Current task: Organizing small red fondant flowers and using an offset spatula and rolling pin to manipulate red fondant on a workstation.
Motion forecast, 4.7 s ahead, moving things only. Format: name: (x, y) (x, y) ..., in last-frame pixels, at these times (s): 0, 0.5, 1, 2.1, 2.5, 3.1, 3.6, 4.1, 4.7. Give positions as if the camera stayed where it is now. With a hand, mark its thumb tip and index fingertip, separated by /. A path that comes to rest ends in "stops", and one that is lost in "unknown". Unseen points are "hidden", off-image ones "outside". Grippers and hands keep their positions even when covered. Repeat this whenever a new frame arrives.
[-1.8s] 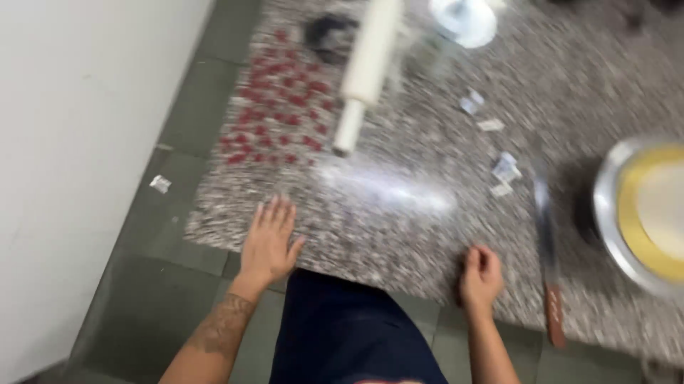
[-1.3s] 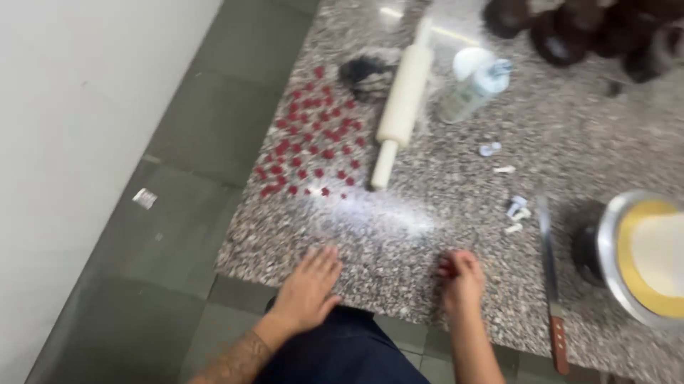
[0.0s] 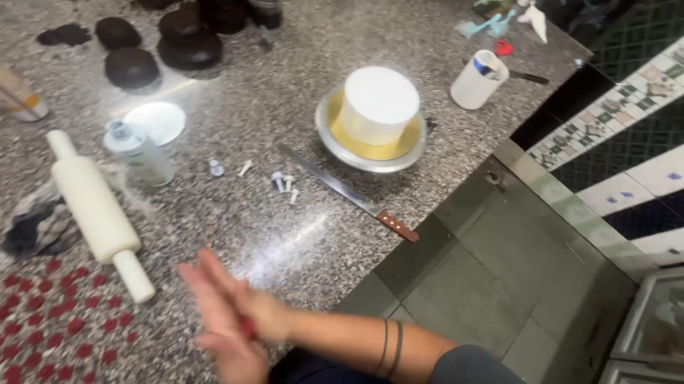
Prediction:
left hand: (205, 309)/(196, 265) (213, 274)/(205, 231) (224, 287)/(216, 240) (210, 280)/(186, 230) (238, 295)/(216, 240) (250, 281)/(208, 234) (245, 312)/(237, 248) (215, 286)/(194, 230) (248, 292)/(247, 242)
right hand: (249, 273)/(216, 245) (250, 302)/(221, 247) (280, 287)/(240, 239) (284, 302)/(222, 242) (287, 296)/(233, 241) (290, 289)/(238, 241) (288, 287)/(249, 211) (289, 320)/(229, 257) (288, 286)/(260, 231)

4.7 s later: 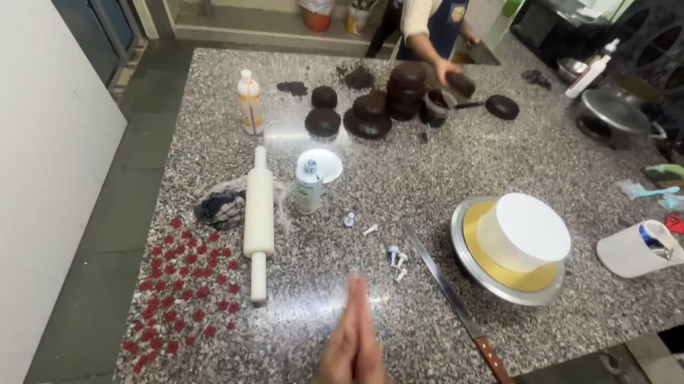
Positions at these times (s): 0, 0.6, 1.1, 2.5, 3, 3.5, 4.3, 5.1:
white rolling pin: (259, 215) (259, 215) (259, 215) (254, 206) (327, 320) (352, 314) (356, 299) (356, 306)
piece of red fondant: hidden (354, 352) hidden (342, 345) hidden hidden (349, 353) (349, 353)
left hand: (346, 325)/(354, 282) (333, 329)/(345, 292) (322, 293)/(354, 298) (267, 250)/(265, 252) (252, 380)/(260, 351) (285, 346)/(283, 341) (295, 311)/(281, 328) (291, 304)/(278, 323)
right hand: (388, 341)/(375, 279) (368, 330)/(352, 260) (341, 347)/(325, 268) (333, 359)/(344, 324) (462, 304)/(475, 283) (407, 317)/(408, 324) (415, 315)/(418, 323) (413, 301)/(417, 314)

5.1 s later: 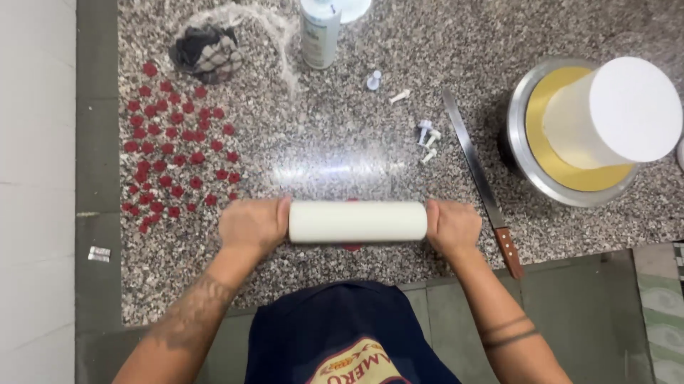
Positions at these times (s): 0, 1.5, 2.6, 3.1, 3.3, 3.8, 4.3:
white rolling pin: (358, 222) (352, 201) (265, 46) (265, 73) stops
long spatula with wooden handle: (482, 185) (482, 185) (495, 192) (420, 233) (412, 268) (382, 278) (411, 274)
piece of red fondant: (352, 245) (352, 245) (352, 245) (352, 245) (349, 246) (348, 246) (368, 226)
left hand: (287, 199)/(275, 215) (277, 168)/(237, 153) (285, 103)/(249, 78) (333, 206)/(343, 184) (322, 257)/(323, 227) (291, 248)/(289, 233) (349, 224)/(351, 216)
right hand: (430, 202)/(433, 214) (407, 233)/(397, 252) (489, 222)/(489, 221) (422, 237)/(413, 220) (424, 277)/(405, 260) (406, 305)/(394, 270) (423, 287)/(401, 282)

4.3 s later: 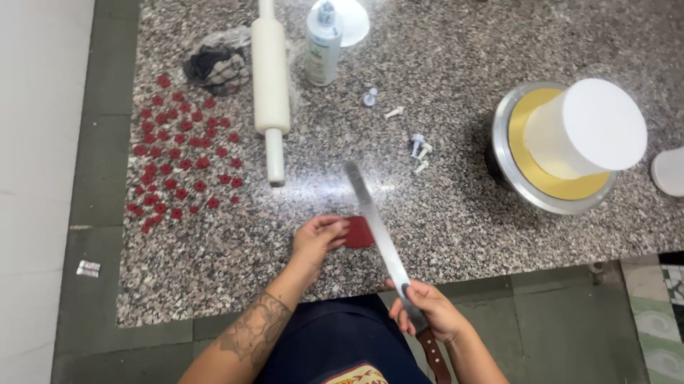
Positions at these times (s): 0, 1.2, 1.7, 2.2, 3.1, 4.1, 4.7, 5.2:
long spatula with wooden handle: (398, 272) (422, 220) (393, 207) stops
piece of red fondant: (357, 231) (341, 233) (337, 229) stops
pale blue plunger cutter: (370, 97) (370, 97) (370, 97) (352, 123) (314, 215) (343, 225) hidden hidden
left hand: (339, 225)/(341, 219) (345, 219)/(344, 208) (302, 264)/(287, 238) (295, 258)/(276, 233) (297, 252)/(281, 226) (292, 252)/(280, 228) (293, 233)/(323, 236) (301, 234)/(329, 238)
right hand: (408, 288)/(388, 284) (409, 226)/(419, 206) (398, 174)/(405, 158) (367, 125)/(367, 125) (338, 217)/(339, 211) (371, 220)/(370, 222) (333, 245)/(334, 245) (325, 250)/(327, 250)

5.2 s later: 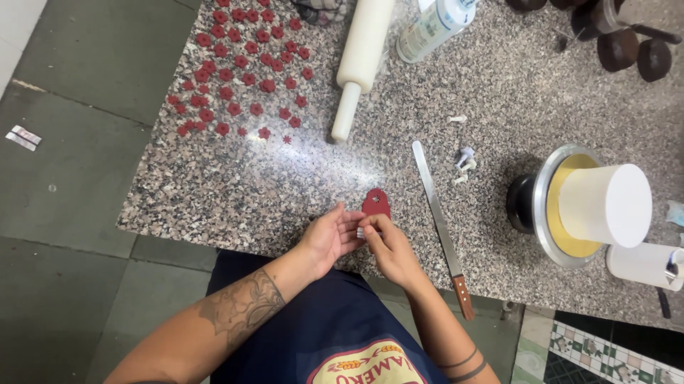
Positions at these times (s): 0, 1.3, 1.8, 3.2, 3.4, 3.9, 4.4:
pale blue plunger cutter: hidden (383, 197) (393, 197) (340, 228) (358, 222) (398, 209) (360, 190)
small red fondant flower: hidden (332, 211) (327, 211) (343, 212) (341, 211) (337, 210) (337, 196)
small red fondant flower: hidden hidden hidden hidden hidden (336, 219) (337, 205)
left hand: (337, 203)/(362, 216) (328, 194)/(343, 198) (325, 195)/(338, 197) (323, 188)/(353, 194) (340, 200)/(352, 195) (315, 185)/(346, 193) (304, 177)/(344, 180)
right hand: (366, 228)/(363, 228) (388, 206)/(389, 200) (398, 203)/(399, 199) (352, 221)/(351, 217) (355, 220)/(354, 219) (402, 212)/(405, 206) (371, 199)/(370, 193)

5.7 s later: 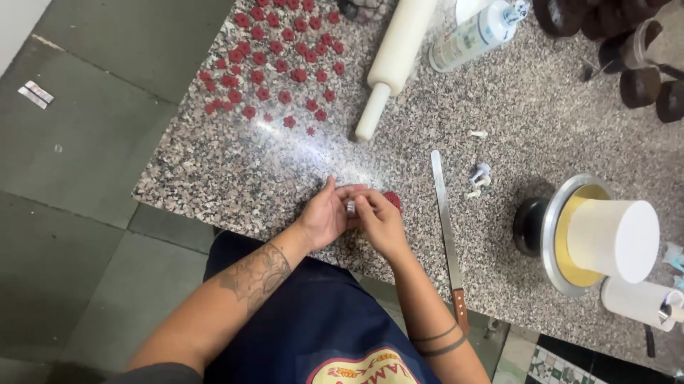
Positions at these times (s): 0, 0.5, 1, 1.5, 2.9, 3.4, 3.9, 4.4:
pale blue plunger cutter: (351, 207) (352, 206) (354, 205) (356, 204) (405, 207) (381, 220) (357, 203) (359, 202)
left hand: (329, 175)/(365, 188) (328, 174)/(366, 187) (347, 186)/(367, 188) (351, 197)/(365, 188) (331, 170)/(375, 188) stops
right hand: (358, 200)/(351, 199) (353, 202)/(356, 201) (361, 195)/(364, 199) (364, 192)/(362, 196) (405, 207)/(409, 206) (390, 220)/(380, 210) (364, 200)/(361, 198) (365, 195)/(361, 195)

